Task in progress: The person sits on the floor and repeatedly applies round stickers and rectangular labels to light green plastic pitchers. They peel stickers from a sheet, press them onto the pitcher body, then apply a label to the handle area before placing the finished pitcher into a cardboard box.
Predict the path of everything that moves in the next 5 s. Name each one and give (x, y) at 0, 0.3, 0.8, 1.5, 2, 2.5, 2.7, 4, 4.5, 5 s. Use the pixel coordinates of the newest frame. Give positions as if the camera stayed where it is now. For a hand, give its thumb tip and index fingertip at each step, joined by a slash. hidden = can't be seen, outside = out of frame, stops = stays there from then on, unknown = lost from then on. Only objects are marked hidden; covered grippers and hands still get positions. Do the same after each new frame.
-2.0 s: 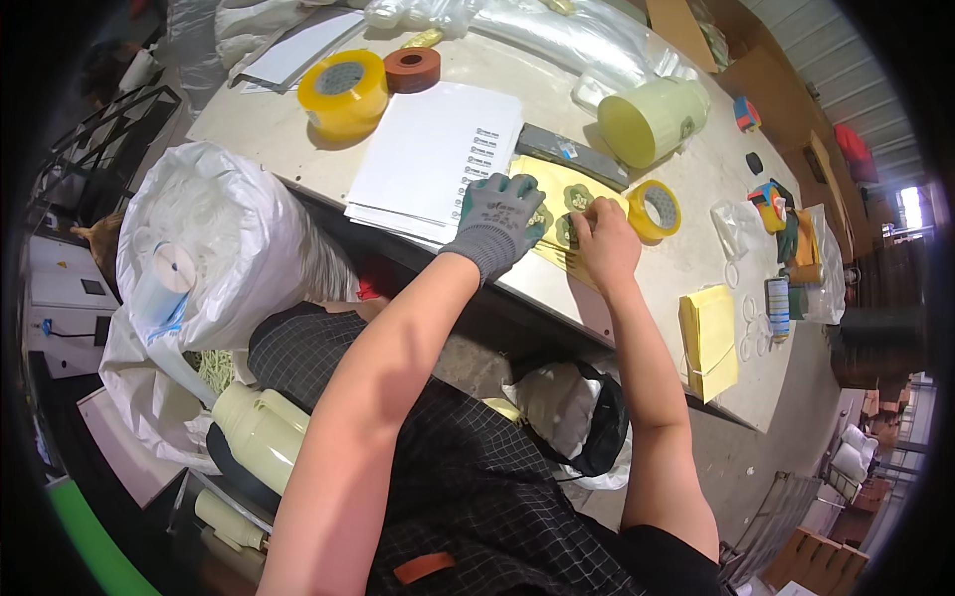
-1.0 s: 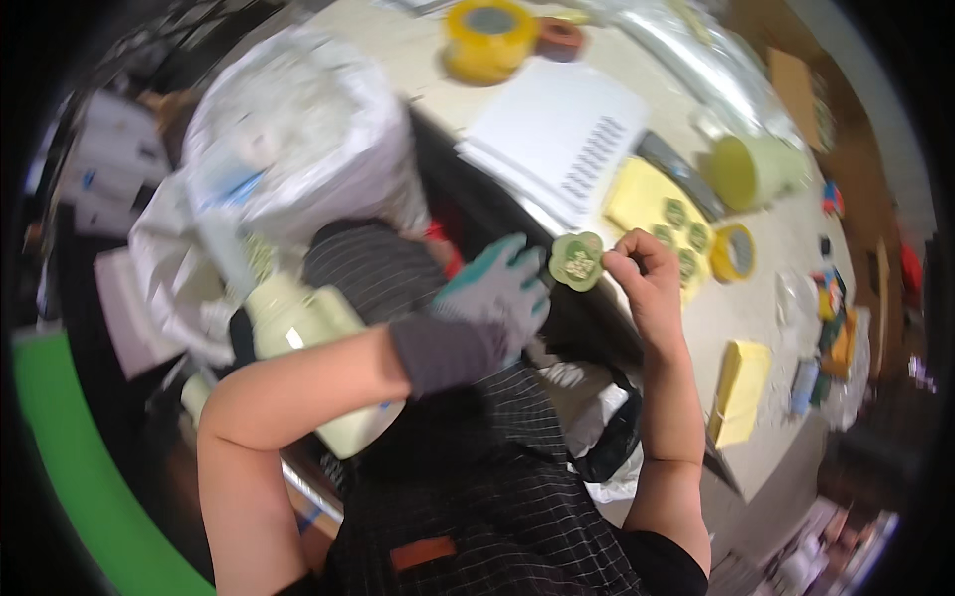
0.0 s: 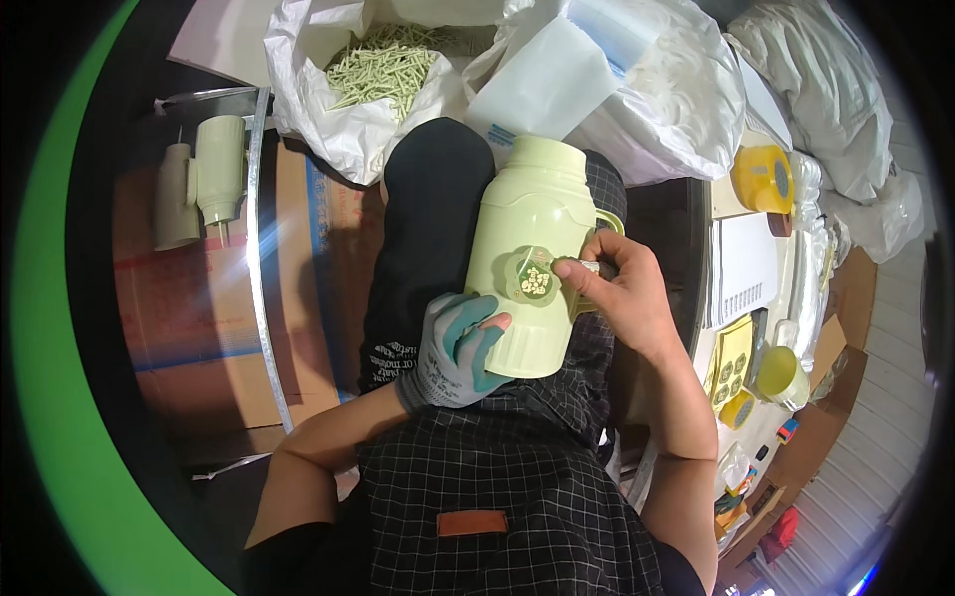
light green plastic pitcher: (530, 256) (528, 258) (543, 252) (800, 320) (800, 339) stops
light green plastic pitcher: (219, 167) (219, 167) (219, 167) (219, 167) (225, 144) (198, 177) (219, 137) (476, 298) (418, 91) (534, 299)
left hand: (518, 359)/(507, 316) (522, 363)/(523, 310) (504, 337)/(492, 286) (529, 337)/(543, 291) (237, 191)/(225, 202) (207, 210)/(208, 222) (219, 230)/(244, 202) (467, 346)/(469, 325) (455, 182)/(340, 96) (535, 349)/(529, 267)
right hand: (554, 269)/(587, 275) (552, 269)/(592, 274) (536, 281)/(590, 237) (820, 321)/(828, 314) (760, 315)/(779, 316) (673, 244)/(692, 212) (571, 237)/(585, 207) (456, 335)/(471, 271) (410, 165)/(412, 69) (684, 84)/(683, 78)

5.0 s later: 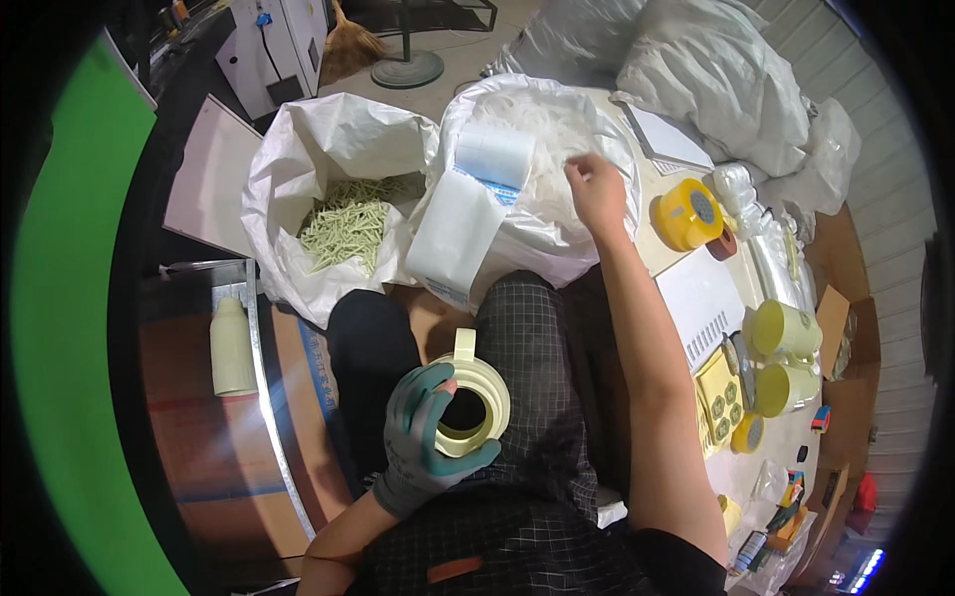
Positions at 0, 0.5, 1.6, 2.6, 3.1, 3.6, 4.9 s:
translucent white ring: hidden (528, 275) (457, 399) (458, 403) (469, 404) (469, 404) hidden
blue and white barcode label: hidden hidden hidden hidden (435, 297) (439, 300) (414, 392)
left hand: (495, 441)/(453, 381) (493, 442)/(448, 389) (471, 422)/(450, 386) (433, 392)/(423, 382) (417, 315)/(409, 275) (425, 298)/(419, 282) (394, 397)/(391, 388)
right hand: (572, 169)/(570, 164) (520, 248)/(520, 251) (490, 444)/(485, 415) (471, 450)/(479, 413) (449, 289)/(442, 273) (450, 291)/(441, 277) (512, 485)/(535, 407)

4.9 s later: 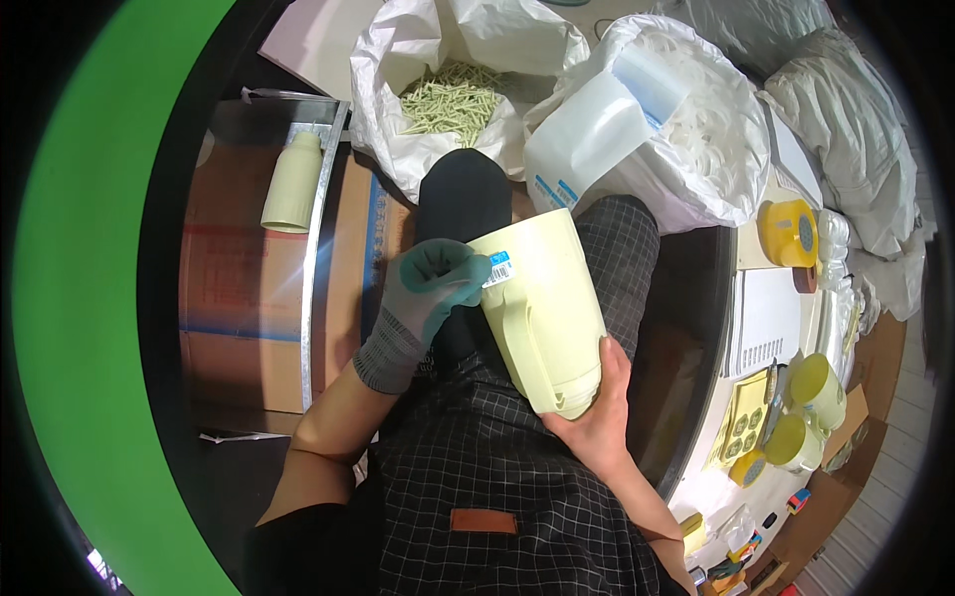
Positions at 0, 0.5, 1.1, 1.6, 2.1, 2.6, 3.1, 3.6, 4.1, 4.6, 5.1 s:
light green plastic pitcher: (540, 313) (543, 320) (519, 301) (507, 287) (507, 287) (507, 287) (507, 287) (532, 289) (545, 315) (549, 314) (549, 309)
small utility knife: hidden hidden (788, 387) (784, 370) (789, 367) (785, 370) (751, 352) (666, 312) (616, 287) (609, 283) (627, 286)
small clear logo sticker: hidden hidden (782, 345) (782, 345) (782, 345) (782, 345) (784, 340) (631, 308) (569, 295) (568, 296) (568, 285)
left hand: (474, 265)/(473, 256) (457, 294)/(432, 233) (537, 347)/(557, 318) (704, 395)/(742, 367) (698, 388)/(733, 360) (725, 378)/(738, 359) (728, 379)/(742, 361) (600, 424)/(621, 412) (542, 366)/(557, 358) (550, 368)/(560, 333) (537, 318)/(540, 288)
right hand: (544, 407)/(608, 335) (595, 420)/(636, 325) (700, 284)/(712, 274) (766, 372)/(776, 365) (779, 364)/(782, 363) (776, 362)/(777, 372) (783, 348)/(778, 368) (620, 307)/(634, 321) (581, 300)/(599, 309) (583, 300)/(604, 308) (593, 291)/(616, 295)

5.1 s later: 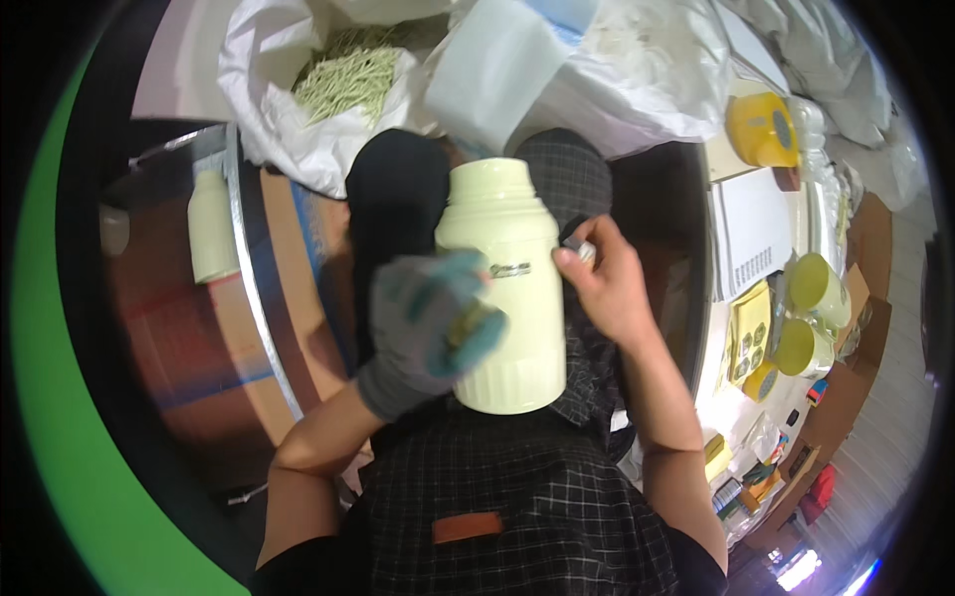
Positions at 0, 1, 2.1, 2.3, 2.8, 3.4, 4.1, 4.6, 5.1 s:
light green plastic pitcher: (503, 286) (502, 240) (502, 240) (502, 240) (502, 240) (502, 240) (497, 294) (487, 292) (485, 291)
green flower-shaped sticker: (753, 328) (753, 328) (753, 328) (753, 328) (751, 329) (760, 339) (567, 303) (501, 310) (495, 311)
small utility knife: (583, 250) (755, 355) (759, 355) (761, 353) (761, 357) (768, 370) (697, 346) (563, 306) (612, 277)
left hand: (488, 311)/(479, 281) (725, 349)/(742, 327) (718, 342)/(737, 326) (717, 342)/(736, 326) (714, 339)/(730, 330) (711, 343)/(723, 337) (501, 407)/(482, 337) (519, 399)/(479, 350) (512, 396)/(492, 332)
right hand: (547, 253)/(576, 246) (747, 343)/(746, 351) (752, 343)/(749, 350) (753, 337)/(751, 349) (750, 337)/(754, 354) (757, 349)/(761, 366) (581, 282)/(595, 294) (527, 295)/(550, 301) (578, 257)/(610, 273)

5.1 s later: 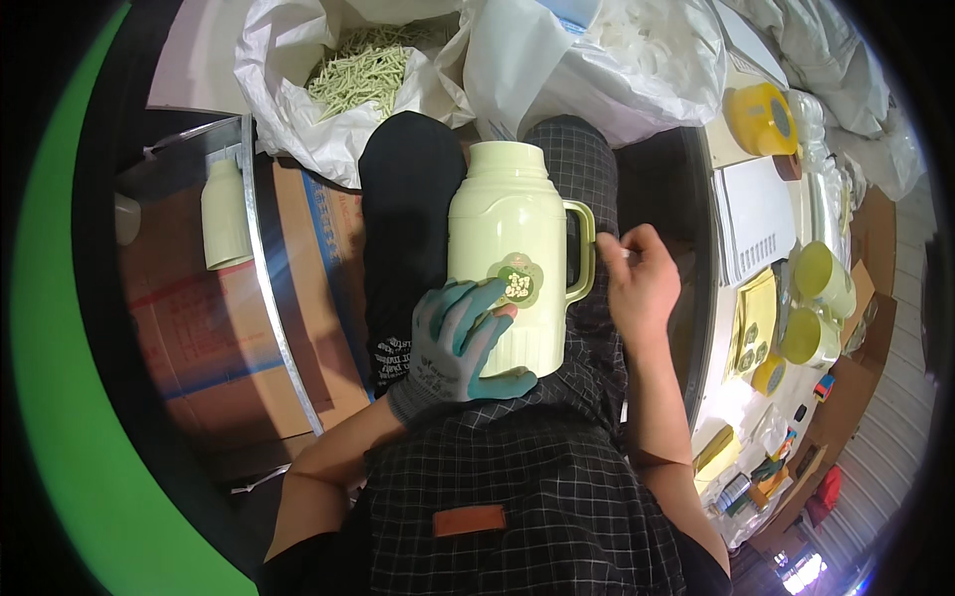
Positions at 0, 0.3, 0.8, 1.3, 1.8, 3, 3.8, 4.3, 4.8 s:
light green plastic pitcher: (507, 261) (508, 259) (763, 193) (843, 234) stops
light green plastic pitcher: (225, 215) (225, 215) (225, 215) (225, 215) (237, 181) (500, 297) (546, 276) (589, 303) (570, 266)
green flower-shaped sticker: (516, 282) (482, 275) (772, 191) hidden hidden (844, 245) stops
small utility knife: (627, 255) (598, 245) (727, 294) hidden hidden (785, 276) stops
translucent white ring: hidden hidden hidden hidden hidden hidden (640, 43) (556, 256) (513, 268)
left hand: (528, 374)/(510, 307) (469, 330)/(464, 298) (578, 328)/(566, 241) (363, 206)/(318, 181) (232, 199)/(244, 203) (513, 351)/(497, 317) (537, 333)/(517, 247) (545, 322)/(542, 275) (513, 324)/(505, 288)
right hand: (593, 238)/(623, 256) (562, 251)/(612, 232) (727, 263)/(743, 274) (781, 254)/(794, 267) (634, 179)/(654, 144) (470, 349)/(486, 250) (648, 29)/(657, 42) (568, 208)/(551, 218) (536, 342)/(548, 305)

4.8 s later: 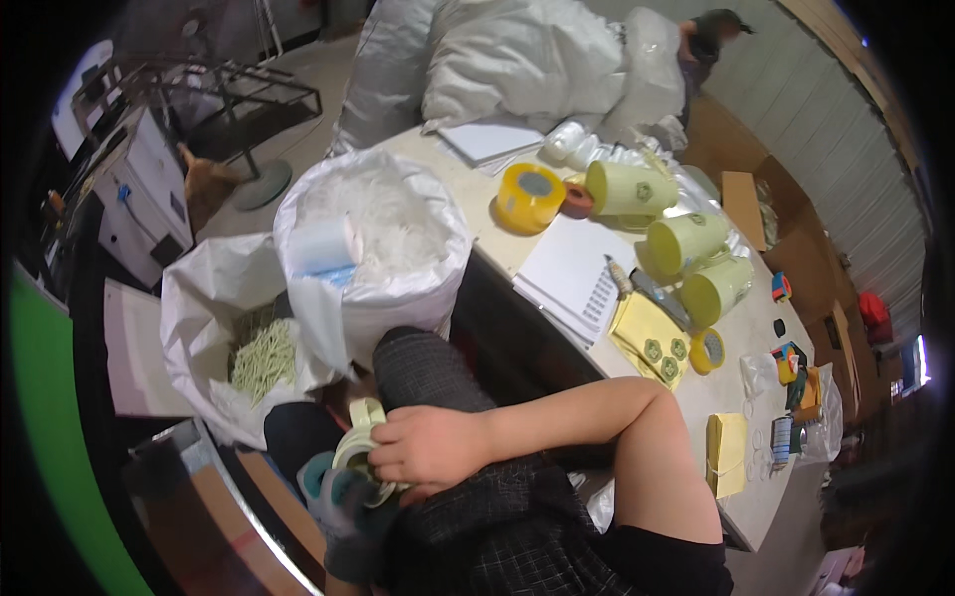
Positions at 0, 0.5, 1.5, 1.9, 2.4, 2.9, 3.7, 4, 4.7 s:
light green plastic pitcher: (366, 447) (347, 457) (338, 469) (338, 469) (338, 469) (364, 485) (383, 468) (410, 478) (404, 447)
translucent white ring: (363, 463) (374, 467) (382, 470) (382, 470) (382, 470) hidden hidden hidden hidden
blue and white barcode label: hidden hidden hidden (347, 381) (348, 430) (348, 468) (317, 449) hidden hidden
left hand: (403, 495)/(372, 476) (403, 492)/(361, 454) (342, 444)/(320, 417) (342, 386)/(331, 367) (356, 447)/(342, 436) (333, 474)/(333, 470) (360, 505)/(317, 477) (377, 507)/(352, 478) (569, 383)/(564, 334)
right hand: (409, 498)/(395, 473) (423, 498)/(401, 478) (353, 374)/(355, 352) (354, 379)/(347, 374) (438, 404)/(437, 403) (481, 527)/(466, 430) (486, 450)/(448, 377) (351, 399)/(363, 401) (622, 269)/(633, 269)

